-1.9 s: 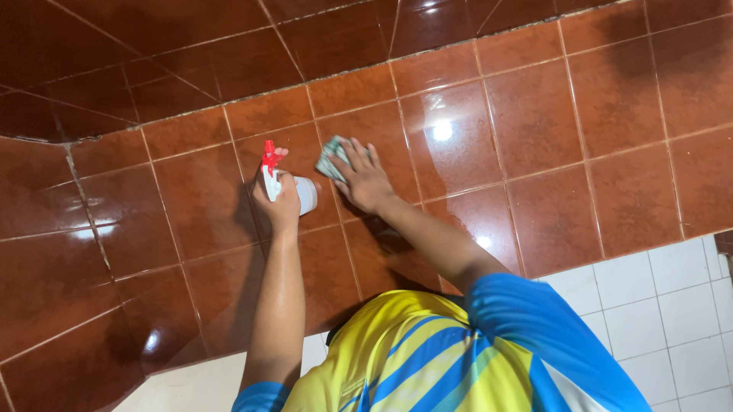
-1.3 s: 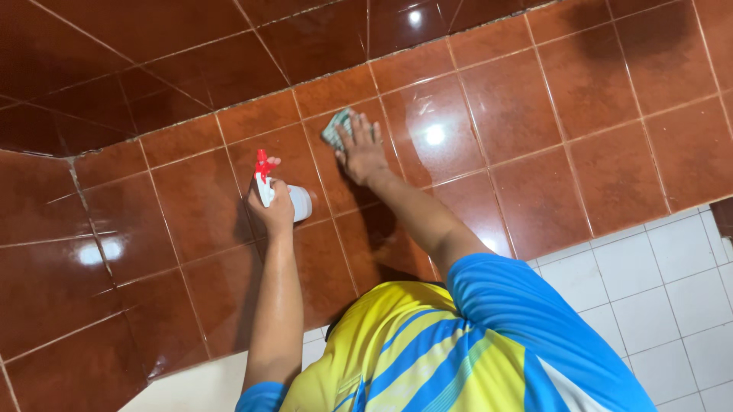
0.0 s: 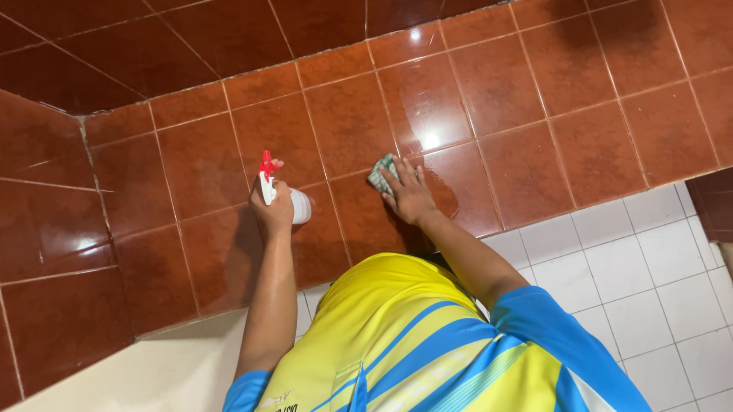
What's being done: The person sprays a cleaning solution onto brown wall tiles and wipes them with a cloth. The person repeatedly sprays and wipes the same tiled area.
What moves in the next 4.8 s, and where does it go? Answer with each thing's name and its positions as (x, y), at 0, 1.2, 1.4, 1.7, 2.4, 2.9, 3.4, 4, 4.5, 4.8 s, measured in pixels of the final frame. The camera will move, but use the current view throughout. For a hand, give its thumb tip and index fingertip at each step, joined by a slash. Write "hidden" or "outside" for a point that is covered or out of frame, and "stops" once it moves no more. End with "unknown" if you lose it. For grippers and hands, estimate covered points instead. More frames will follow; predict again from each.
white spray bottle with red nozzle: (282, 198) (279, 222) (280, 221) (273, 218) (282, 208) (278, 205) (278, 206) (275, 212) stops
green checked cloth: (386, 175) (370, 158) (367, 168) (382, 183) (370, 190) (359, 166) (372, 177) (361, 154) stops
left hand: (278, 184)/(275, 163) (275, 212)/(266, 191) (277, 209)/(268, 189) (270, 207)/(263, 187) (280, 193)/(280, 172) (275, 192)/(273, 169) (275, 193)/(273, 172) (272, 199)/(268, 176) stops
right hand: (383, 195)/(382, 167) (367, 181)/(366, 152) (367, 189)/(363, 160) (382, 203)/(379, 174) (365, 210)/(370, 181) (347, 185)/(357, 157) (370, 197)/(369, 171) (357, 175)/(358, 146) stops

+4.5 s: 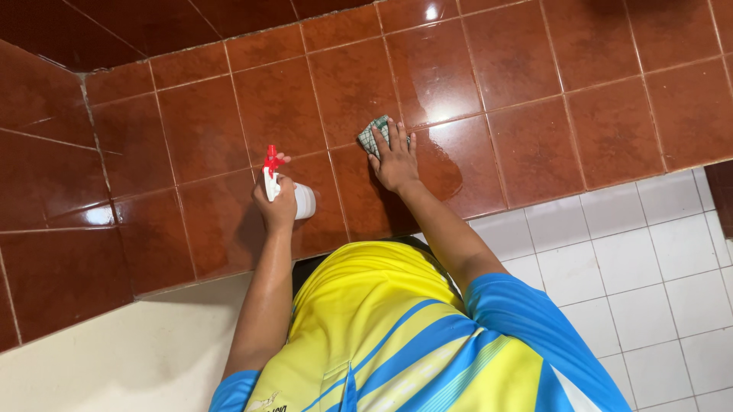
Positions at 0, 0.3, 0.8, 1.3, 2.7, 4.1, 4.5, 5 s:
white spray bottle with red nozzle: (285, 192) (285, 192) (286, 193) (284, 194) (290, 194) (289, 177) (282, 184) (280, 184)
green checked cloth: (376, 136) (377, 139) (386, 158) (375, 148) (394, 178) (371, 123) (380, 185) (369, 148)
left hand: (283, 179)/(281, 157) (283, 179)/(281, 156) (284, 179)/(282, 156) (281, 180)/(278, 158) (285, 181)/(282, 161) (283, 163)/(278, 142) (277, 171)/(271, 149) (277, 172)/(270, 149)
right hand: (371, 156)/(375, 126) (371, 160)/(376, 129) (382, 179)/(383, 149) (372, 169)/(372, 138) (392, 200)/(392, 170) (367, 144)/(371, 114) (380, 204)/(378, 182) (365, 168)/(368, 142)

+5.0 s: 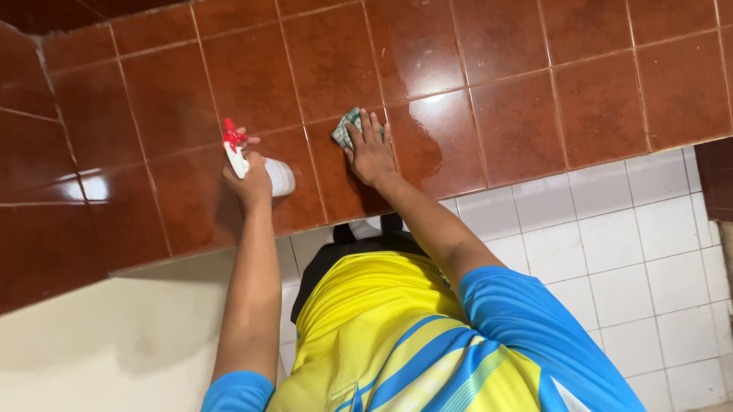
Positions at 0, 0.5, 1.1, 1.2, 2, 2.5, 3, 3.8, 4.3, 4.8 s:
white spray bottle with red nozzle: (255, 168) (257, 166) (255, 166) (257, 163) (257, 170) (261, 178) (268, 182) (272, 184) (269, 182) (265, 179)
green checked cloth: (350, 129) (360, 165) (353, 157) (360, 166) (341, 155) (343, 121) (369, 149) (365, 152) (358, 103) (357, 146)
left hand: (251, 155)/(243, 131) (255, 152)/(253, 128) (253, 150)/(254, 126) (255, 149)/(256, 125) (254, 155)/(254, 130) (257, 164)/(253, 140) (261, 167)/(257, 145) (265, 170)/(259, 147) (261, 168)/(257, 144) (260, 166)/(256, 142)
right hand: (346, 150)/(350, 123) (356, 185)/(357, 157) (347, 176)/(353, 148) (354, 185)/(360, 158) (342, 176)/(339, 146) (341, 143)/(340, 113) (370, 170)/(366, 138) (367, 173)/(360, 143) (354, 123)/(356, 92) (357, 169)/(349, 139)

